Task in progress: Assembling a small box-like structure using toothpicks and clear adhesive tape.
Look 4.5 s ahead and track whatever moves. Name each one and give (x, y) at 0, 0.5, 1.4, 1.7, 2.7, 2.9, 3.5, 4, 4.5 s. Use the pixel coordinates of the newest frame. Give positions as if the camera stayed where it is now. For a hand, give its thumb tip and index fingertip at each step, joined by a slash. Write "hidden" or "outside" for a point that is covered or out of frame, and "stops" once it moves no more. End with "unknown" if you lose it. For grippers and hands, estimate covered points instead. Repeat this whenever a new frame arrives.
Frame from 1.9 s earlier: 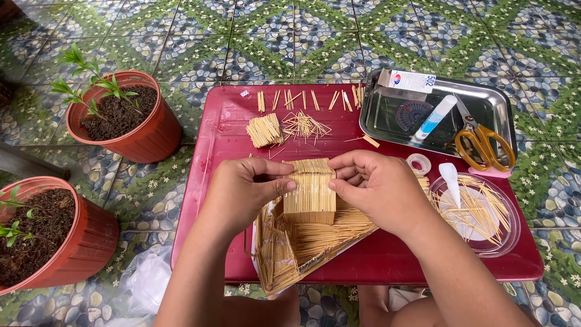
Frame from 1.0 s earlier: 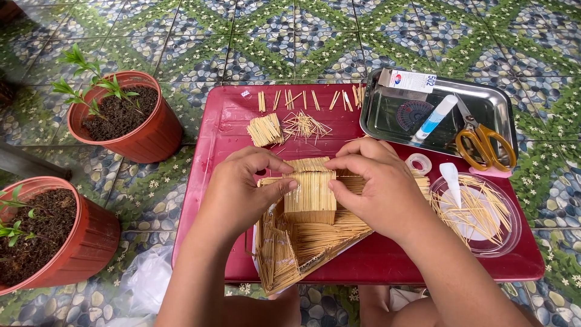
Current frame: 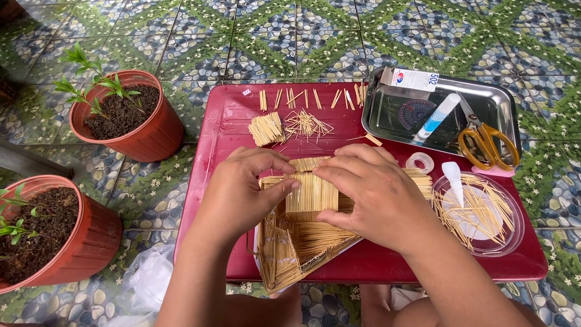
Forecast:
left hand: (292, 187)/(287, 176) (298, 193)/(301, 170) (302, 211)/(313, 171) (303, 210)/(312, 169) (304, 207)/(313, 170) (304, 208)/(313, 170) (302, 208)/(313, 170) (303, 210)/(311, 168) (297, 190)/(287, 164)
right hand: (318, 218)/(318, 169) (323, 213)/(318, 169) (324, 217)/(327, 148) (323, 215)/(325, 154) (335, 181)/(334, 174) (335, 183)/(335, 169) (327, 201)/(330, 166) (327, 210)/(327, 165) (324, 209)/(329, 165)

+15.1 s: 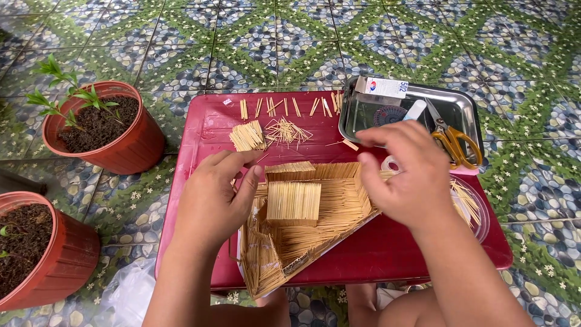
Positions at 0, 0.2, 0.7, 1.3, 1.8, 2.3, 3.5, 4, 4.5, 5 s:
clear adhesive tape roll: (390, 165) (390, 165) (395, 166) (401, 161) (356, 148) (329, 170) (304, 181) (306, 179) (296, 182) (294, 187)
left hand: (255, 172)/(256, 155) (252, 168)/(253, 151) (251, 164)/(253, 151) (251, 162)/(254, 151) (254, 165)/(257, 174) (298, 188)/(300, 171) (305, 195)/(299, 174) (308, 195)/(307, 179) (293, 183)/(299, 169) (293, 184)/(293, 171)
right hand: (369, 156)/(364, 137) (420, 135)/(409, 123) (414, 177)/(404, 167) (407, 167)/(407, 163) (361, 164)/(359, 157) (333, 193)/(332, 183) (316, 207)/(314, 165) (321, 200)/(320, 163) (306, 208)/(316, 174) (304, 213)/(307, 170)

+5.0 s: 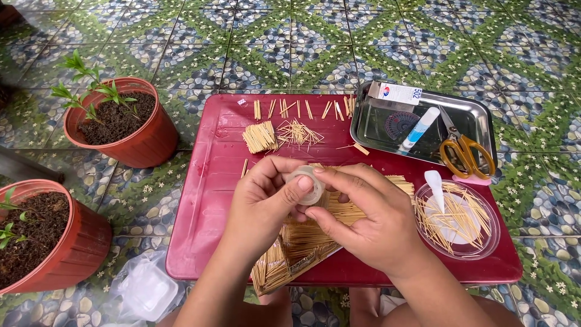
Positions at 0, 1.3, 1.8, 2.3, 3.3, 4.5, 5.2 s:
clear adhesive tape roll: (305, 185) (316, 197) (317, 195) (322, 191) (318, 186) (320, 187) (316, 189)
left hand: (304, 182)/(304, 171) (314, 200)/(315, 174) (309, 193)/(311, 181) (314, 194)/(314, 182) (308, 191)/(306, 181) (315, 202)/(305, 187) (323, 210)/(310, 164)
right hand: (314, 211)/(319, 170) (310, 220)/(315, 180) (309, 218)/(325, 177) (318, 209)/(330, 170) (316, 207)/(325, 165) (317, 205)/(331, 170) (316, 210)/(323, 174)

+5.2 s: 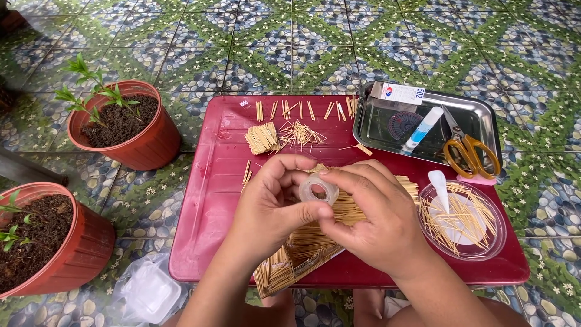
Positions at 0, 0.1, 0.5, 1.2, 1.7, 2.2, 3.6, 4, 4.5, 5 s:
clear adhesive tape roll: (319, 191) (322, 191) (318, 190) (322, 198) (318, 201) (322, 200) (315, 202) stops
left hand: (327, 212)/(313, 166) (312, 195)/(315, 170) (307, 192)/(308, 169) (315, 202)/(316, 176) (320, 205)/(322, 189) (321, 205)/(321, 190) (317, 207)/(319, 193) (320, 209)/(323, 194) (314, 202)/(316, 182) (316, 208)/(320, 184)
right hand: (320, 212)/(326, 175) (319, 208)/(329, 174) (318, 207)/(335, 177) (313, 213)/(327, 179) (312, 216)/(323, 184) (316, 215)/(325, 186) (312, 215)/(323, 185) (311, 220)/(322, 188) (311, 227)/(329, 198) (310, 236)/(333, 204)

